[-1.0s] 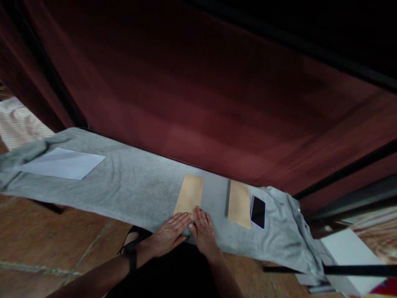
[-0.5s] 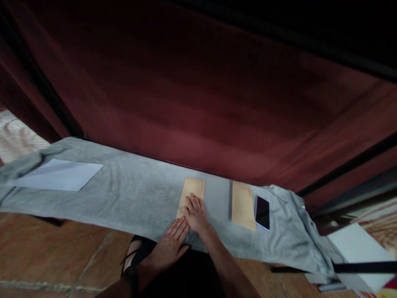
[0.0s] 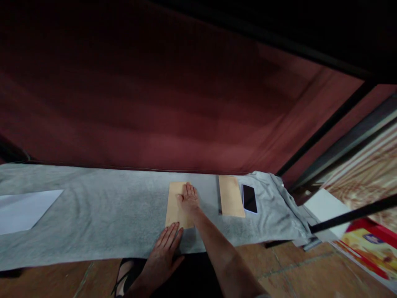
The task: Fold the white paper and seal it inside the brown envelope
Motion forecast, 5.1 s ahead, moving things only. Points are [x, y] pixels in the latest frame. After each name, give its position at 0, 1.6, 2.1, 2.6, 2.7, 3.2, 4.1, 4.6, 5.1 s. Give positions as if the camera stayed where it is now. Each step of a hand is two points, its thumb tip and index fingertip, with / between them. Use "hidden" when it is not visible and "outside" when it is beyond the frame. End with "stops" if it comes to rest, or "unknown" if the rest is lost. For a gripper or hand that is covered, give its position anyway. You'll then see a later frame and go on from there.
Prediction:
brown envelope: [180, 205] [180, 205] [190, 199] [230, 192] stops
smartphone in a lavender case: [249, 198] [249, 198] [249, 198] [249, 198] [249, 198] [249, 198] [248, 195] [254, 199] [207, 224]
left hand: [181, 253]/[184, 231] [173, 221]/[172, 222] [189, 222]/[185, 218] [214, 221]/[210, 217] [212, 222]/[209, 219] [227, 205]/[226, 198] [229, 215]/[229, 200] [232, 212]/[230, 200] [201, 228]/[208, 225]
right hand: [179, 196]/[185, 186] [189, 241]/[191, 225] unknown

